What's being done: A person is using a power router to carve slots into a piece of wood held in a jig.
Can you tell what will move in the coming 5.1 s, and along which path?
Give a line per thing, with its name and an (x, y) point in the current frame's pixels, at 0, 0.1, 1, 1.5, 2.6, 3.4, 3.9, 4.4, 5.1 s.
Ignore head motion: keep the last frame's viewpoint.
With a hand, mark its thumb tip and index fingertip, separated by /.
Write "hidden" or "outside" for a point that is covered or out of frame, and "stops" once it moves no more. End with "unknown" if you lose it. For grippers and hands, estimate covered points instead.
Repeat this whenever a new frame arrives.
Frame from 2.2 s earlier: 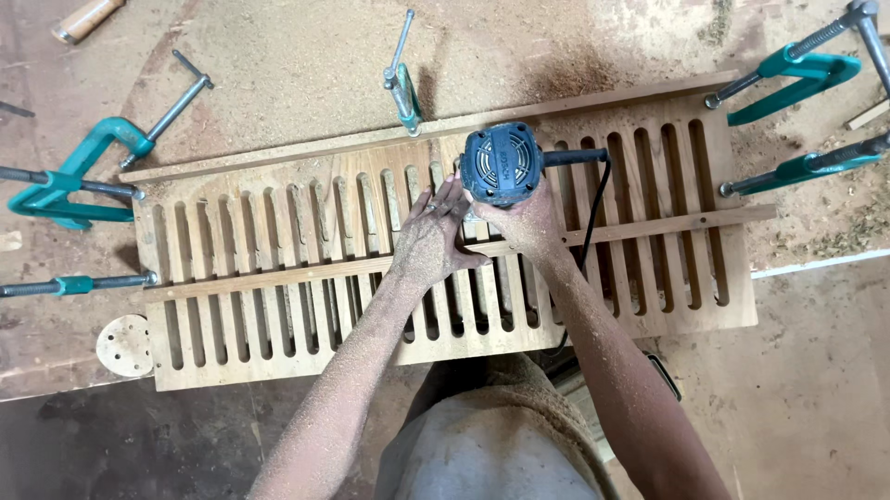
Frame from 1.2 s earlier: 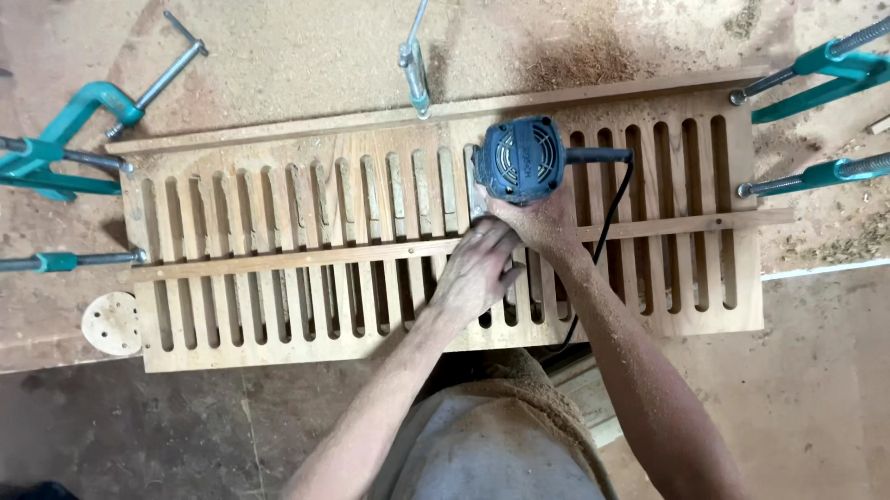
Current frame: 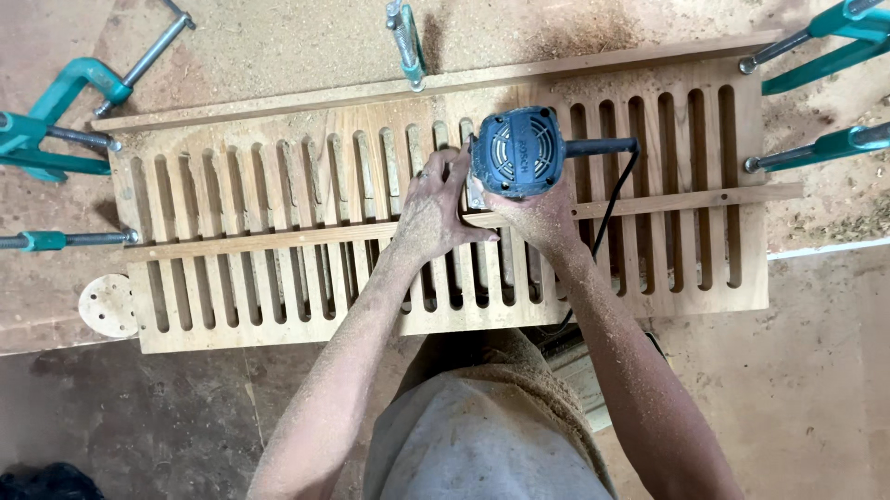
blue corded power router: (516, 156) (514, 157) (511, 172) (514, 186) (504, 138) (499, 169) (506, 140) (527, 123) (536, 143)
left hand: (497, 244)/(471, 146) (494, 239)/(469, 146) (487, 235)/(462, 145) (492, 217)/(465, 143) (422, 144)/(434, 114) (369, 134)/(437, 102) (349, 139)/(318, 92) (355, 144)/(312, 90) (420, 124)/(436, 99)
right hand: (478, 201)/(499, 155) (475, 195)/(496, 152) (473, 169)/(483, 138) (497, 158)/(492, 130) (495, 117)/(497, 99) (507, 143)/(493, 126) (468, 133)/(476, 103) (465, 142)/(489, 111) (475, 137)/(490, 125)

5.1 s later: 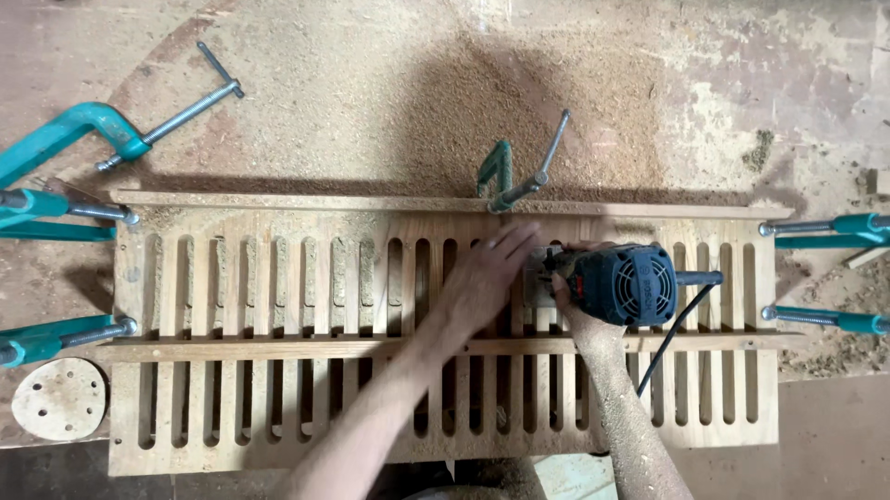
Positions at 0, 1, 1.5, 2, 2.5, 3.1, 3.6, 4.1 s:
blue corded power router: (617, 283) (613, 234) (597, 226) (580, 295) (590, 245) (586, 247) (596, 258) (603, 259)
left hand: (528, 262)/(540, 236) (525, 274)/(534, 244) (550, 275)/(543, 252) (537, 343)/(546, 306) (537, 312)/(547, 276) (542, 312)/(540, 278) (582, 420)/(581, 403) outside/(624, 461)
right hand: (553, 265)/(568, 255) (548, 238)/(583, 223) (557, 230)/(591, 208) (533, 293)/(563, 257) (531, 272)/(560, 231) (538, 279)/(570, 230) (628, 275)/(568, 247) (555, 280)/(586, 254)

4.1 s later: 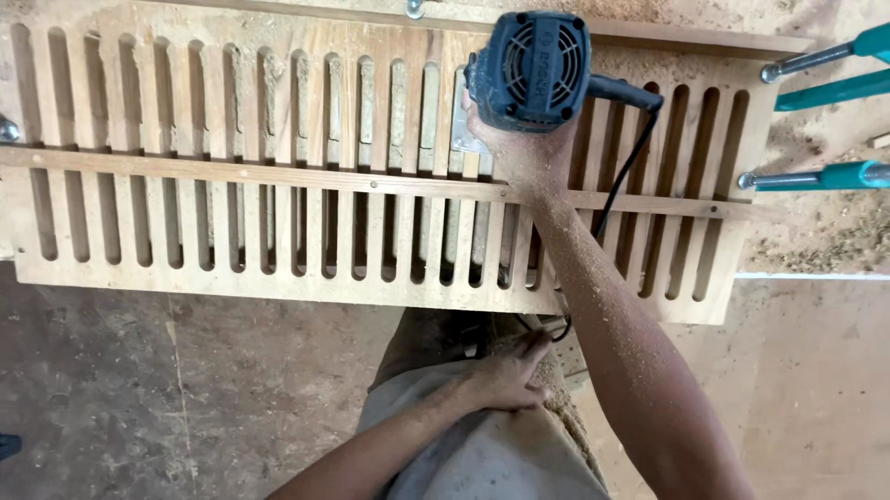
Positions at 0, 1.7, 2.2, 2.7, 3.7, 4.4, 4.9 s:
blue corded power router: (530, 75) (510, 74) (494, 83) (517, 70) (543, 86) (583, 79) (579, 104)
left hand: (549, 393)/(551, 333) (468, 153)/(469, 95) (464, 142)/(465, 91) (482, 136)/(480, 105) (498, 158)/(498, 107) (495, 171)/(501, 104) (491, 172)/(498, 101)
right hand: (470, 101)/(511, 69) (483, 49)/(560, 12) unknown

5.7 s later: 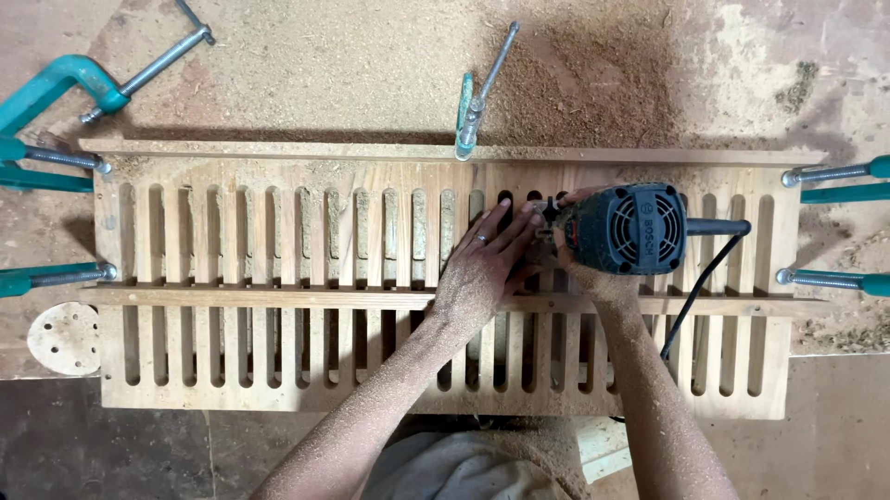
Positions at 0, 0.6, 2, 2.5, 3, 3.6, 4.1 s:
blue corded power router: (623, 231) (621, 228) (589, 185) (580, 183) (573, 177) (595, 185) (589, 224)
left hand: (537, 267)/(540, 217) (534, 262)/(538, 212) (542, 232)/(535, 195) (556, 234)/(543, 208) (550, 238)/(533, 228) (594, 277)/(580, 217) (592, 351)/(567, 249)
right hand: (537, 233)/(570, 210) (536, 243)/(566, 220) (528, 213)/(553, 196) (542, 197)/(568, 193) (569, 217)/(608, 168) (573, 233)/(597, 199) (552, 256)/(581, 219)

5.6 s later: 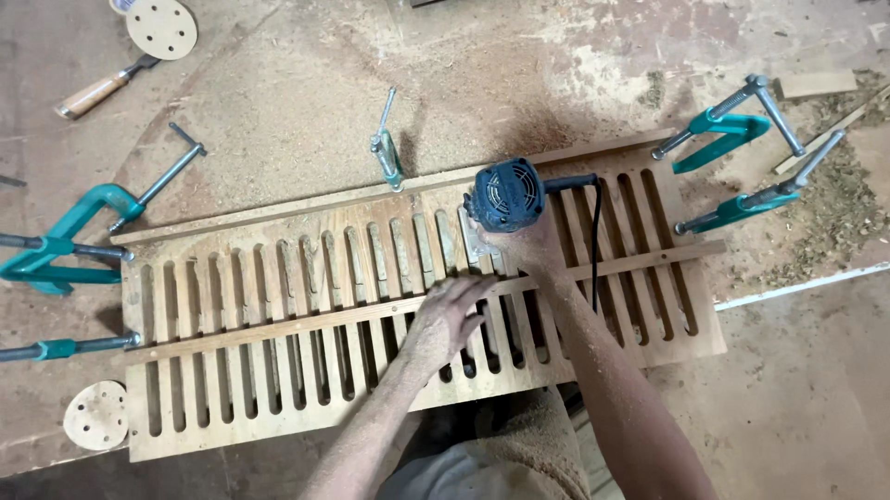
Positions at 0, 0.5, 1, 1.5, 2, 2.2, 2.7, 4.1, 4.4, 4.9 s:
blue corded power router: (506, 197) (509, 226) (515, 242) (511, 246) (506, 247) (507, 250) (510, 250) (511, 214) (504, 186) (511, 182)
left hand: (490, 320)/(497, 280) (497, 309)/(464, 222) (488, 307)/(469, 233) (483, 305)/(464, 234) (437, 219)/(474, 188) (462, 209)/(490, 190) (358, 262)/(375, 228) (466, 257)/(458, 222) (465, 236)/(457, 203) (475, 235)/(466, 209)
right hand: (482, 233)/(488, 212) (478, 260)/(491, 242) (468, 263)/(487, 243) (463, 252)/(489, 214) (449, 242)/(475, 200) (460, 260)/(480, 219) (470, 260)/(478, 216) (489, 203)/(480, 173) (499, 190)/(486, 165) (525, 172)/(503, 157)

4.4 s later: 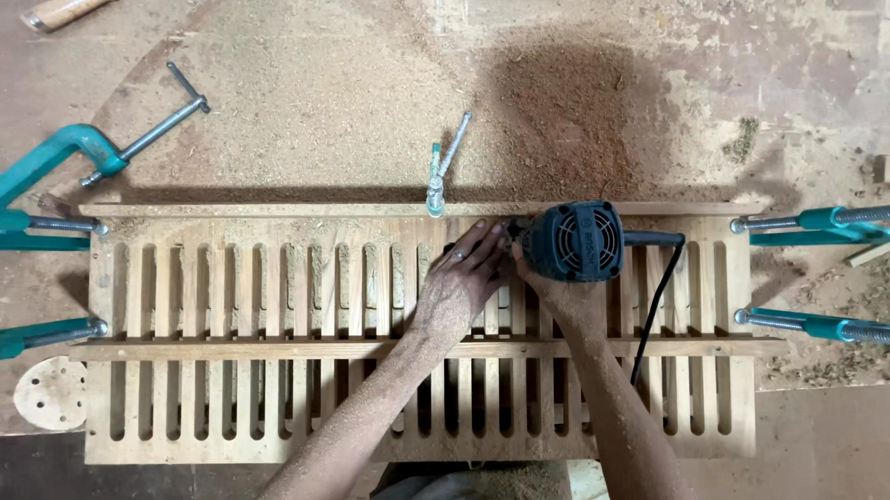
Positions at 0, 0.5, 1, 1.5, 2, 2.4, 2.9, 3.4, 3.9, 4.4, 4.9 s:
blue corded power router: (572, 243) (577, 234) (572, 293) (570, 267) (571, 256) (578, 306) (572, 325) (569, 240) (571, 233) (574, 299) (576, 260)
left hand: (507, 280)/(506, 242) (517, 279)/(513, 246) (532, 348)/(514, 296) (539, 380)/(537, 343) (487, 365)/(468, 334) (523, 370)/(516, 276) (525, 370)/(510, 278) (509, 286)/(508, 237) (517, 279)/(511, 240) (510, 328)/(508, 294) (515, 329)/(512, 285)
right hand: (573, 259)/(557, 216) (604, 238)/(576, 205) (605, 285)/(573, 251) (616, 266)/(579, 237) (609, 255)/(569, 234) (599, 291)/(560, 264) (502, 303)/(537, 257) (502, 243)/(547, 199) (518, 230)/(568, 189) (507, 281)/(569, 238) (508, 268)/(581, 228)

